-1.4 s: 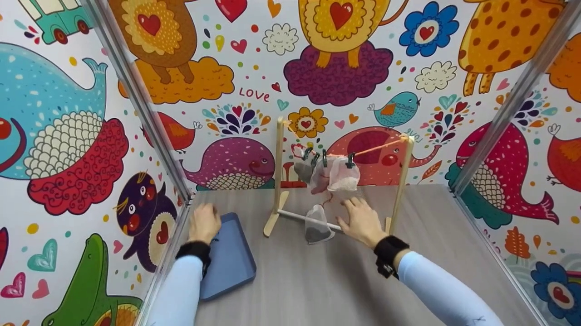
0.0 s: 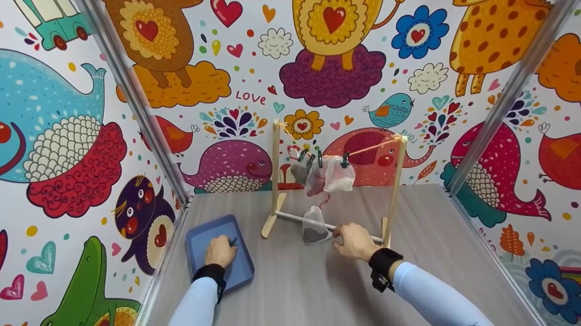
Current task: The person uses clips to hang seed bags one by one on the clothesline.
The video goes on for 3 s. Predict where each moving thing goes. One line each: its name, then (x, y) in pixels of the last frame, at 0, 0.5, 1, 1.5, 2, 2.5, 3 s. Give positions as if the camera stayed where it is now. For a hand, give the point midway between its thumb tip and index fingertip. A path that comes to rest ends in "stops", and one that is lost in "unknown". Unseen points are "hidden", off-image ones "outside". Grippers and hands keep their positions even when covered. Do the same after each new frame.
white mesh seed bag with dark seeds: (315, 226) (315, 226) (315, 227) (319, 226) (326, 225) (347, 199) (355, 180)
dark green clip: (233, 242) (300, 222) (331, 220) (339, 225) (341, 199) (365, 146) (366, 158)
left hand: (235, 249) (305, 234) (303, 230) (315, 234) (322, 233) (342, 206) (350, 181)
right hand: (334, 244) (312, 231) (339, 231) (348, 234) (354, 206) (381, 158) (377, 154)

